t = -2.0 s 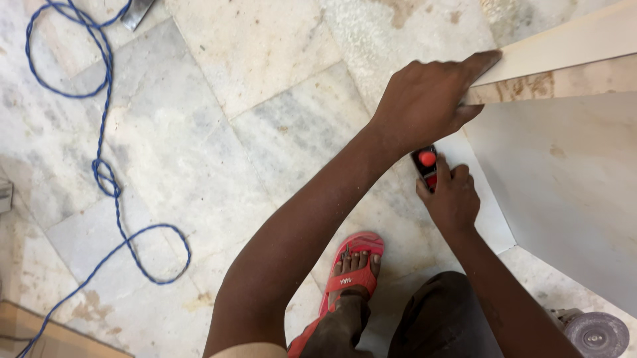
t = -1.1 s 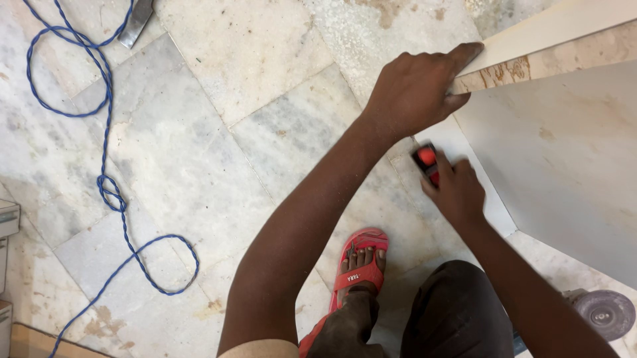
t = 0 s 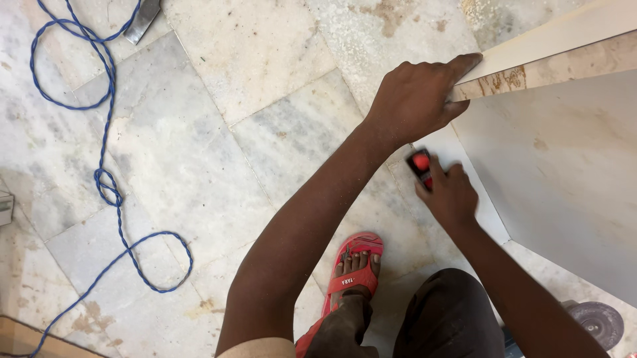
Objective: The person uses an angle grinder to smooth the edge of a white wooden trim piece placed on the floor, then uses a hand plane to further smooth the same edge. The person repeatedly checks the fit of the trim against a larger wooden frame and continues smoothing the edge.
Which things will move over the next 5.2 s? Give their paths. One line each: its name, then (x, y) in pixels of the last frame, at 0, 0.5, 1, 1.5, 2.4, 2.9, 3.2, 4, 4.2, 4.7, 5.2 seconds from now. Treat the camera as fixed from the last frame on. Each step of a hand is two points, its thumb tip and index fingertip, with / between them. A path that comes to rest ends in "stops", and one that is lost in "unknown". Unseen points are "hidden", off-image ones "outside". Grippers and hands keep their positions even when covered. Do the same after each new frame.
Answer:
hand plane with red knob: (424, 171) (427, 169) (428, 171) (428, 176) (487, 277) (475, 265) (447, 209) (424, 177) (448, 236) (450, 278) (451, 281)
right hand: (416, 184)/(432, 154) (420, 188)/(434, 156) (421, 186)/(430, 154) (421, 192)/(431, 159) (471, 284)/(487, 256) (455, 268)/(469, 241) (425, 215)/(439, 187) (405, 188)/(420, 156) (422, 238)/(441, 218) (429, 260)/(433, 250) (468, 265)/(491, 244)

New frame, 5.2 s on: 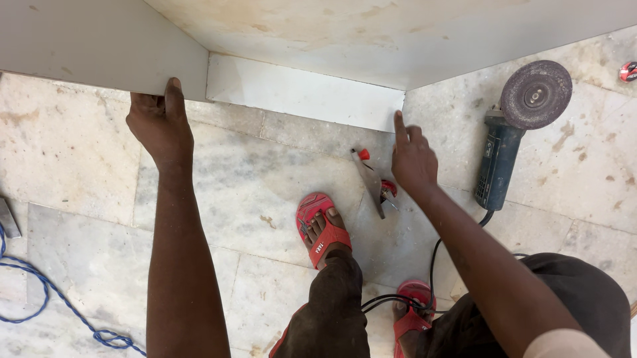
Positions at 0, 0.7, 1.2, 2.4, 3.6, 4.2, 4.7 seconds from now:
angle grinder with orange sanding disc: (506, 142) (506, 142) (506, 142) (506, 142) (506, 142) (489, 166) outside
left hand: (171, 84)/(169, 88) (180, 76)/(172, 74) (205, 72)/(193, 71) (204, 74)/(188, 67) outside outside (121, 27)/(85, 4)
right hand: (399, 154)/(400, 120) (390, 154)/(381, 133) (296, 126)/(273, 102) (305, 133)/(282, 117) (452, 121)/(459, 120) (461, 186)/(481, 178) outside/(377, 316)

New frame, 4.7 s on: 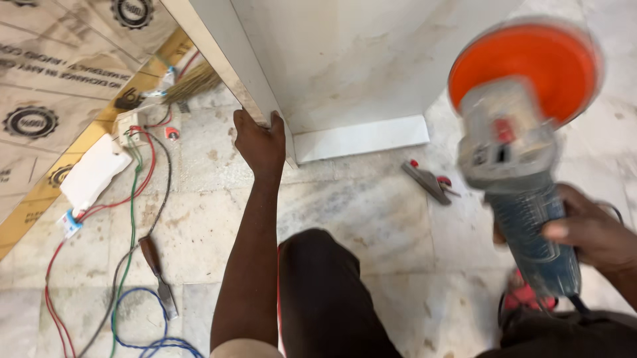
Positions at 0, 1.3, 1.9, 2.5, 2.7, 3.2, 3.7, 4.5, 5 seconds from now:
angle grinder with orange sanding disc: (525, 194) (459, 207) (397, 205) (384, 203) (383, 202) (393, 195) (366, 180) (342, 180) (341, 178)
left hand: (276, 117)/(260, 114) (264, 101)/(245, 83) (264, 101)/(239, 83) (267, 102)/(233, 73) (267, 101)/(234, 74) (283, 97)/(248, 62) (286, 95)/(246, 57) (284, 90)/(249, 58) (286, 90)/(252, 57)
right hand: (523, 227)/(489, 201) (472, 187)/(439, 185) (411, 180)/(390, 177) (401, 180)/(385, 183) (396, 180)/(386, 179) (380, 197)/(392, 186) (356, 186)/(385, 184) (334, 193)/(360, 185) (332, 191)/(357, 183)

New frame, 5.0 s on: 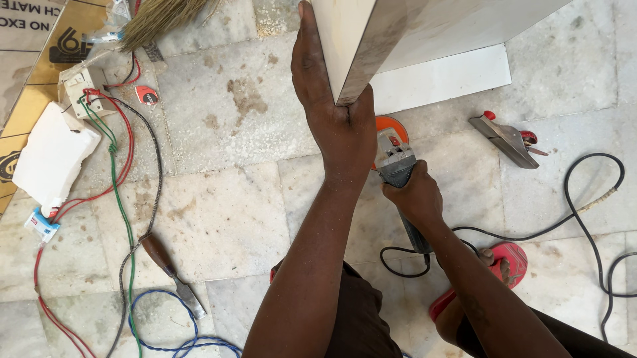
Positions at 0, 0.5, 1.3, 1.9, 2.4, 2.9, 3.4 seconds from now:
angle grinder with orange sanding disc: (400, 175) (400, 175) (411, 175) (397, 177) (419, 173) (411, 173) (394, 177)
right hand: (383, 188)/(411, 174) (383, 186)/(412, 174) (393, 185)/(423, 176) (379, 187)/(407, 177) (399, 181)/(429, 176) (387, 180)/(418, 176) (372, 185)/(403, 179)

